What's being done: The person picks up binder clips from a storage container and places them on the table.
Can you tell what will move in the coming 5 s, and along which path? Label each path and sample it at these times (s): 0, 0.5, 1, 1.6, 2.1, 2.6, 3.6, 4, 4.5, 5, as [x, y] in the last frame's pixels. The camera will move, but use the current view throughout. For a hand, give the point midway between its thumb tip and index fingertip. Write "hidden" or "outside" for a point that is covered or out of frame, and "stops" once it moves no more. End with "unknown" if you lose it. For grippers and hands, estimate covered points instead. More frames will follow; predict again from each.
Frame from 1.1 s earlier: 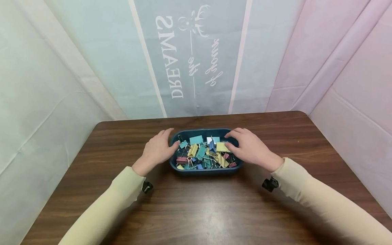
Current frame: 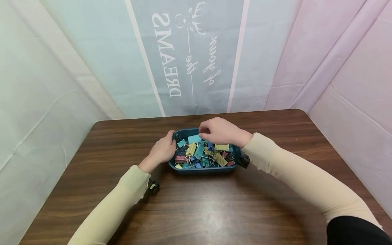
large yellow binder clip: [191, 149] [191, 149] [191, 150] [191, 145] [191, 145] [189, 146] [208, 137] [240, 129] [259, 137] [259, 149]
left hand: [178, 136] [175, 140] [173, 145] [174, 150] [175, 145] [176, 136] stops
right hand: [202, 136] [192, 139] [191, 143] [191, 146] [191, 147] [189, 148] [210, 140] [244, 132] [264, 140] [264, 154]

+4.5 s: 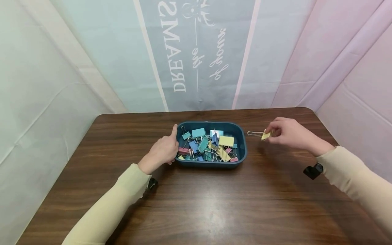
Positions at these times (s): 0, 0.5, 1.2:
large yellow binder clip: [266, 135] [265, 148] [266, 150]
right hand: [271, 139] [270, 153] [257, 134]

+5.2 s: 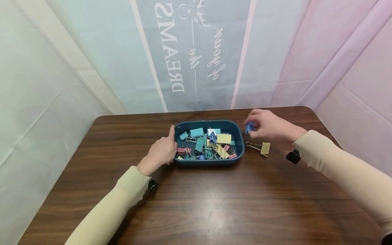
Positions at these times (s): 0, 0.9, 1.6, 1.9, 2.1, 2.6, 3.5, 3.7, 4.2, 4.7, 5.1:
blue binder clip: [249, 127] [253, 135] stops
small teal binder clip: [183, 136] [183, 136] [183, 136] [183, 136] [183, 136] [183, 136] hidden hidden [184, 134] [211, 131] [245, 127]
right hand: [251, 129] [254, 136] [250, 124] [231, 120] [217, 122] [192, 131] [183, 146] [183, 145] [183, 140] [208, 136] [243, 131]

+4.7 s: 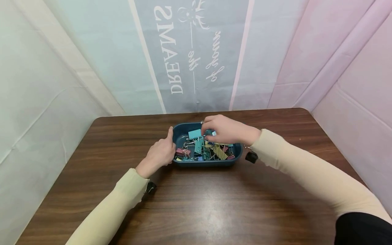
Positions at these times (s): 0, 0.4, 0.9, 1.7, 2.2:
small teal binder clip: [209, 133] [243, 129] [266, 135] [269, 139] [269, 139]
right hand: [207, 138] [241, 132] [266, 139] [268, 134] [237, 125]

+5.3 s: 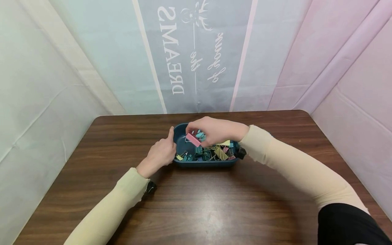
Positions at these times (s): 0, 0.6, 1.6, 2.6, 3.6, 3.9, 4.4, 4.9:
pink binder clip: [193, 140] [234, 135] [261, 139] stops
right hand: [196, 141] [238, 136] [265, 140] [239, 127] [190, 146] [184, 154] [183, 160] [187, 159]

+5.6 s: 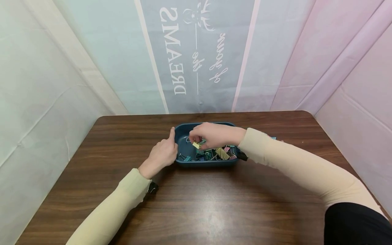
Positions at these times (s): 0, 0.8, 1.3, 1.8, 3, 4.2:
small yellow binder clip: [196, 145] [256, 142] [263, 145] [258, 148] hidden hidden
right hand: [199, 148] [259, 145] [267, 149] [261, 140] [188, 141] [192, 160]

